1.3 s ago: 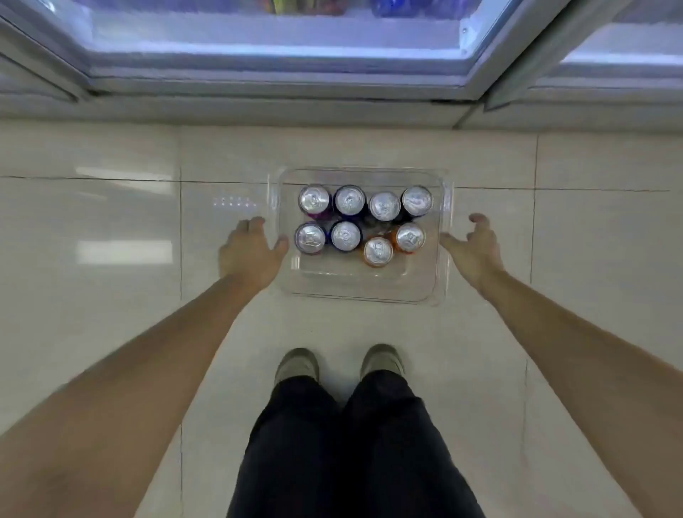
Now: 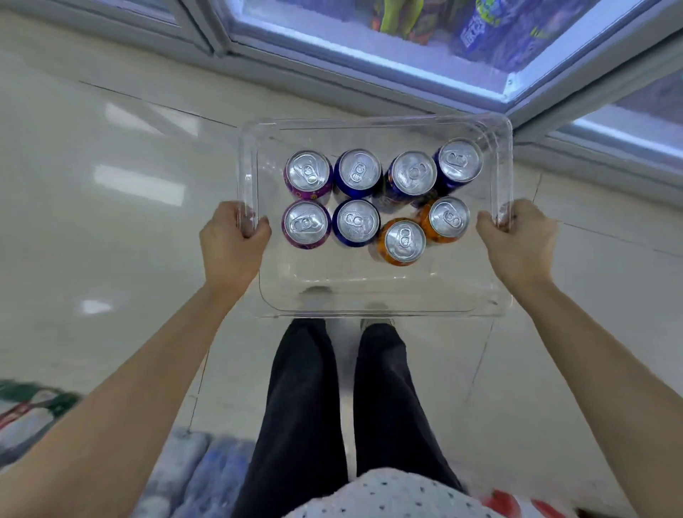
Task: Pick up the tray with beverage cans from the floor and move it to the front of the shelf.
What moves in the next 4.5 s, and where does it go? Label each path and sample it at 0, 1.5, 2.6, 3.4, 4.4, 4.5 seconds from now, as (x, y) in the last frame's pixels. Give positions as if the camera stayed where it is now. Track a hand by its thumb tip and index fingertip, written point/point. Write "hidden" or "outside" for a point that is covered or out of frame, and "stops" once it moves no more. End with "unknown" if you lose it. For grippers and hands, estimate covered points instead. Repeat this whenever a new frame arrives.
clear plastic tray: (374, 217) hidden hidden hidden hidden outside
orange Mirinda can: (401, 242) hidden hidden hidden outside outside
orange Mirinda can: (444, 219) hidden hidden hidden outside outside
purple Mirinda can: (306, 223) hidden hidden hidden outside outside
blue Pepsi can: (356, 222) hidden hidden hidden outside outside
purple Mirinda can: (308, 175) hidden hidden hidden outside outside
blue Pepsi can: (359, 173) hidden hidden hidden outside outside
slim blue Pepsi can: (410, 177) hidden hidden hidden outside outside
slim blue Pepsi can: (456, 166) hidden hidden hidden outside outside

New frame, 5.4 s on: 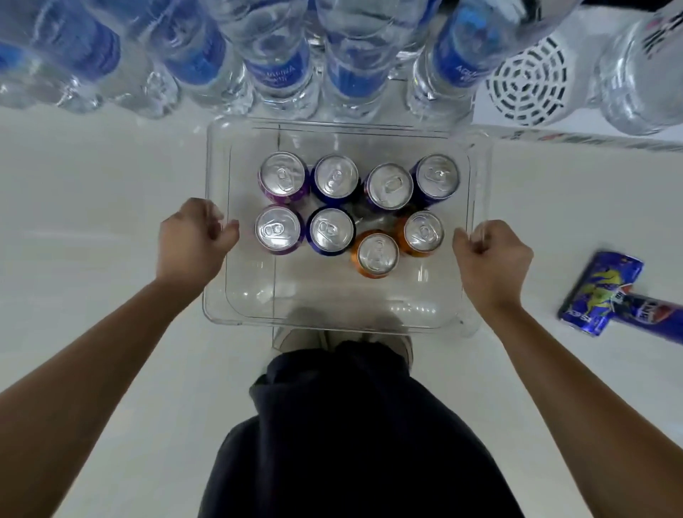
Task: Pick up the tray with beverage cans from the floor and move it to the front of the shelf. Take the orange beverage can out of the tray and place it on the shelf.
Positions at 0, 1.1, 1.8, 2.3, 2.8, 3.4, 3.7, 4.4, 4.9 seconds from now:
clear plastic tray: (347, 226) (334, 200) stops
orange Mirinda can: (376, 253) (381, 239) (312, 194) hidden hidden hidden hidden hidden hidden
orange Mirinda can: (420, 233) (415, 219) (583, 117) hidden hidden hidden hidden hidden hidden
purple Mirinda can: (279, 229) (283, 212) stops
blue Pepsi can: (331, 231) (333, 209) stops
purple Mirinda can: (283, 177) (287, 157) stops
blue Pepsi can: (335, 178) (337, 159) stops
slim blue Pepsi can: (387, 188) (386, 172) stops
left hand: (231, 220)/(217, 220) (380, 267)/(367, 216) (383, 281)/(287, 87) unknown
right hand: (463, 233)/(475, 251) (419, 247)/(434, 203) (547, 206)/outside unknown

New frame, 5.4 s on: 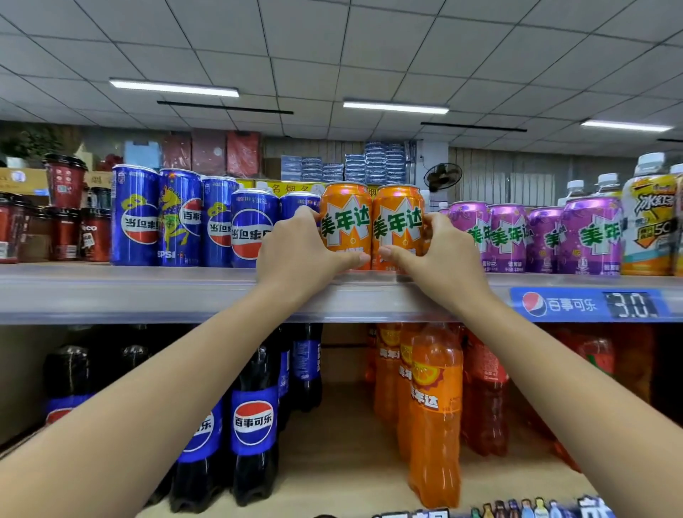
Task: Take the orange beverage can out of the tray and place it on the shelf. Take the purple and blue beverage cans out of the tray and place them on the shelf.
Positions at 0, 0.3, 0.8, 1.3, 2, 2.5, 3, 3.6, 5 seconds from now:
purple Mirinda can: (286, 504) (286, 504) (286, 504) (286, 504) (286, 504) hidden hidden hidden (215, 420)
blue Pepsi can: (312, 493) (312, 493) (312, 493) (312, 493) (312, 493) hidden hidden hidden (342, 383)
left hand: (371, 251)/(318, 223) (368, 248)/(321, 225) outside unknown
right hand: (378, 245)/(417, 219) (390, 239)/(418, 217) outside unknown

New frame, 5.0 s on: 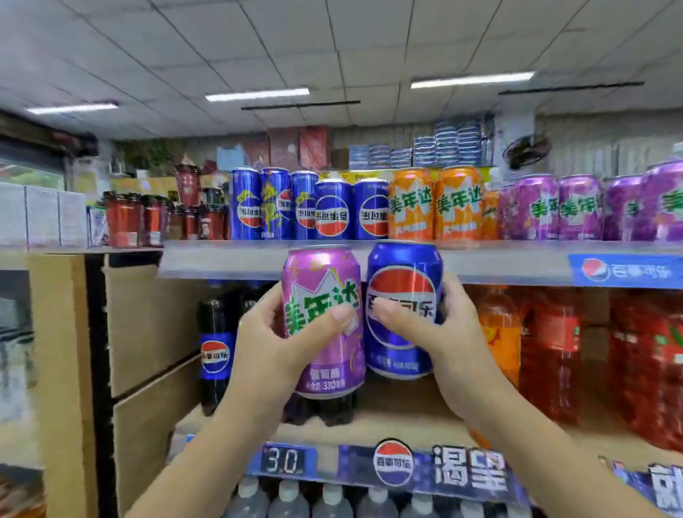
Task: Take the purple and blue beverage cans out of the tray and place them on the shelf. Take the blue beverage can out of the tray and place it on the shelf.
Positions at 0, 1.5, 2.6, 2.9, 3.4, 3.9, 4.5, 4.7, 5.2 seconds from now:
purple Mirinda can: (322, 320) (332, 285) (595, 204) (596, 206) (609, 203) stops
blue Pepsi can: (402, 310) (330, 204) stops
left hand: (340, 320)/(335, 289) (353, 279)/(346, 257) (643, 194)/(566, 189) (649, 201)/(558, 186) outside/(664, 187) outside outside outside outside
right hand: (371, 305)/(389, 261) (381, 194)/(389, 191) outside outside outside outside unknown

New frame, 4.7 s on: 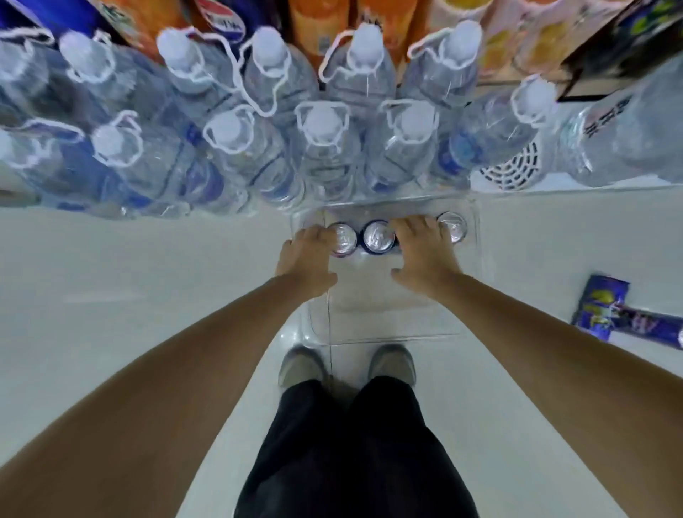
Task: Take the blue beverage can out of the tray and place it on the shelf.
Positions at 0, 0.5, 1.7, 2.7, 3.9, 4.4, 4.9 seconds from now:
left hand: (332, 277)/(329, 233) (348, 260)/(332, 225) unknown
right hand: (394, 273)/(395, 227) (379, 255)/(382, 217) unknown

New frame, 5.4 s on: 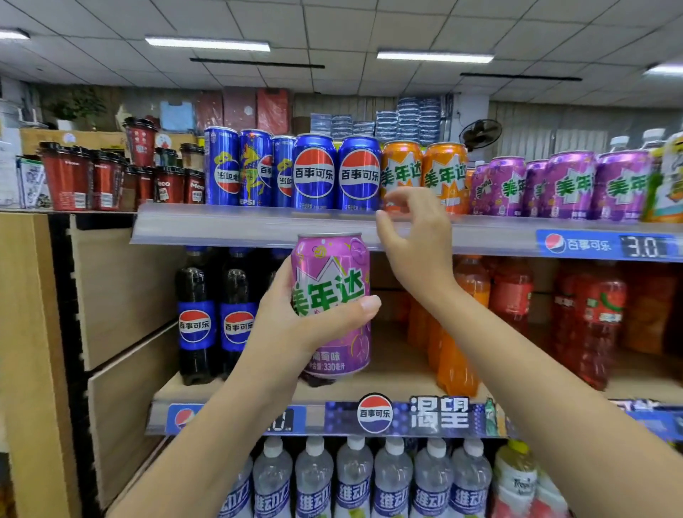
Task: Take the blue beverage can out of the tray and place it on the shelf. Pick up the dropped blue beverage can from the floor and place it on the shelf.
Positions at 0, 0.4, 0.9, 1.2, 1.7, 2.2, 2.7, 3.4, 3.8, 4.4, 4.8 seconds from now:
purple Mirinda can: (331, 305) (489, 269) (557, 165) (535, 183) (536, 185) hidden hidden hidden hidden hidden hidden
left hand: (372, 320)/(348, 263) (548, 268)/(479, 227) (597, 158)/(563, 153) (571, 178)/(532, 175) (572, 192)/(506, 161) outside outside outside outside outside outside
right hand: (382, 211)/(387, 201) (527, 305)/(522, 257) (577, 193)/(578, 167) (598, 236)/(593, 224) (614, 249)/(613, 239) outside/(677, 513) outside outside outside outside outside

